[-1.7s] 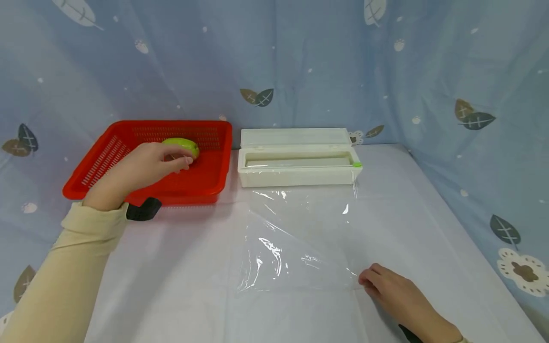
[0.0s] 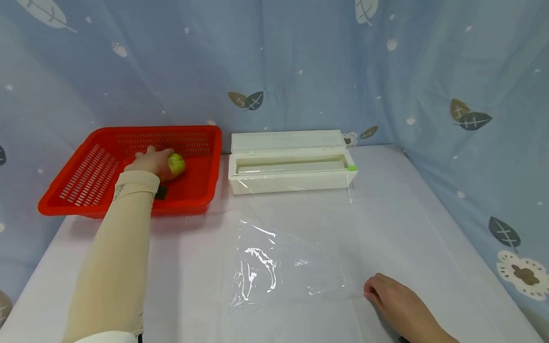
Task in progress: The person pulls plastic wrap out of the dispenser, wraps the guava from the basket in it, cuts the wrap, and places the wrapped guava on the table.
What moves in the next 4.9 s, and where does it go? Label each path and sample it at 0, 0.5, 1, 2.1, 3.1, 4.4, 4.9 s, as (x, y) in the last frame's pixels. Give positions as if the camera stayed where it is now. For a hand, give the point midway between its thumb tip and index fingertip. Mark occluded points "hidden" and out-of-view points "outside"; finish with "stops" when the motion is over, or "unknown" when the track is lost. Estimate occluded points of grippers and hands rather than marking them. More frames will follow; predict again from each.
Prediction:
green guava: (169, 165) (172, 176) (194, 149) (227, 173) (295, 218) (299, 219) (300, 220)
left hand: (172, 162) (175, 173) (192, 152) (232, 173) (296, 220) (302, 220) (303, 222)
right hand: (367, 300) (366, 300) (365, 295) (358, 287) (357, 288) (353, 289) (339, 269)

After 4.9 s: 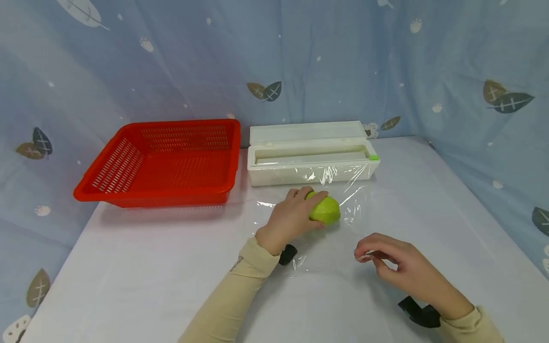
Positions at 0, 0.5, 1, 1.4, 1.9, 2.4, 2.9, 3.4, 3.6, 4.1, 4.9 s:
green guava: (323, 210) (322, 208) (322, 209) (321, 207) (320, 206) (316, 207) (311, 206) (312, 201) (311, 201) (312, 203) (311, 210)
clear plastic wrap sheet: (317, 232) (321, 220) (321, 205) (319, 203) (318, 202) (315, 204) (310, 204) (308, 202) (308, 202) (305, 198) (312, 200)
left hand: (325, 213) (325, 212) (324, 213) (318, 208) (317, 208) (312, 202) (298, 203) (298, 226) (289, 230) (274, 200) (301, 189)
right hand: (366, 259) (349, 218) (338, 185) (327, 186) (321, 189) (312, 211) (309, 206) (310, 202) (311, 201) (310, 203) (309, 210)

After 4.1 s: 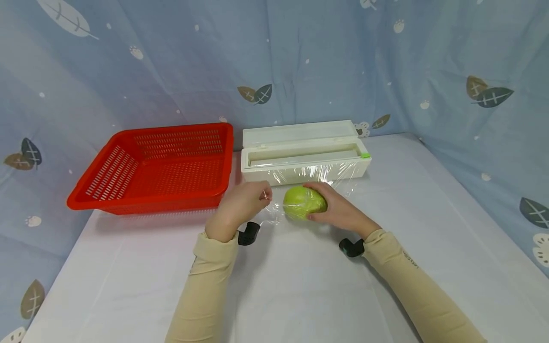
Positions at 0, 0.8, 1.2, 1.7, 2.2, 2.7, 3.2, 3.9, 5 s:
clear plastic wrap sheet: (298, 197) (305, 199) stops
left hand: (267, 200) (294, 189) (291, 185) (296, 189) (300, 191) (297, 190) (307, 206) stops

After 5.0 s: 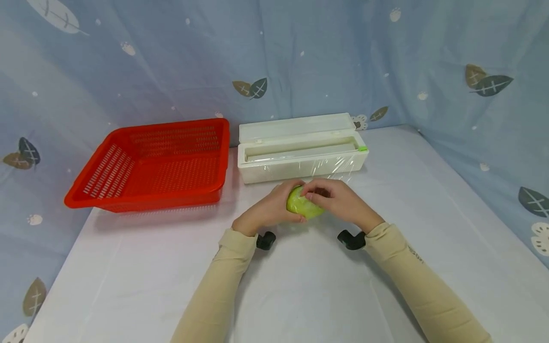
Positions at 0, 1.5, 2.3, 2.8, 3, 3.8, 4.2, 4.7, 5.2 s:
green guava: (305, 202) (301, 197) (302, 197) (302, 193) (302, 192) (302, 188) stops
clear plastic wrap sheet: (305, 194) (303, 193) (303, 191) (304, 188) (304, 187) (303, 183) stops
left hand: (304, 203) (304, 195) (301, 193) (300, 190) (299, 191) (297, 190) stops
right hand: (303, 197) (293, 202) (301, 200) (303, 193) (303, 190) (314, 170) (349, 145) (363, 145) (357, 150)

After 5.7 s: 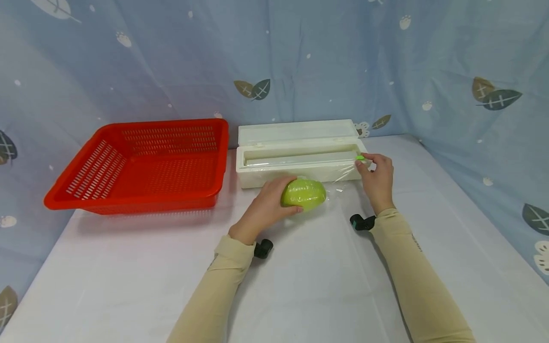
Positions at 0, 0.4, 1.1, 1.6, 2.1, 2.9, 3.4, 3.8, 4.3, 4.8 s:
small green slide cutter: (360, 157) (357, 157) (348, 158) (346, 161) (343, 160) (340, 161) (338, 161) (336, 160) (333, 161) (330, 161)
right hand: (361, 158) (360, 158) (356, 158) (352, 160) (349, 163) (344, 163) (342, 164) (339, 164) (335, 165) (330, 167)

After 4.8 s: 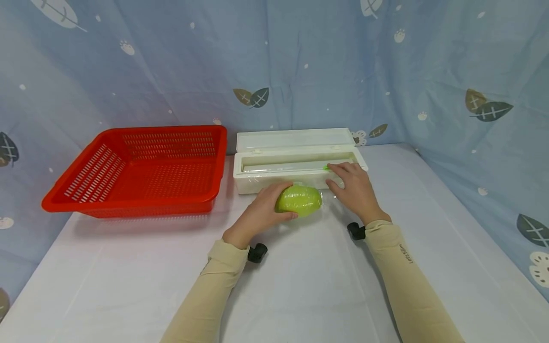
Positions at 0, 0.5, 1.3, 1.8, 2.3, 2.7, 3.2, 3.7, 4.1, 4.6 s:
small green slide cutter: (327, 168) (320, 168) (317, 168) (315, 168) (313, 168) (312, 169) (311, 168) (310, 168) (307, 168) (305, 168)
right hand: (326, 174) (320, 176) (317, 177) (316, 176) (312, 177) (311, 177) unknown

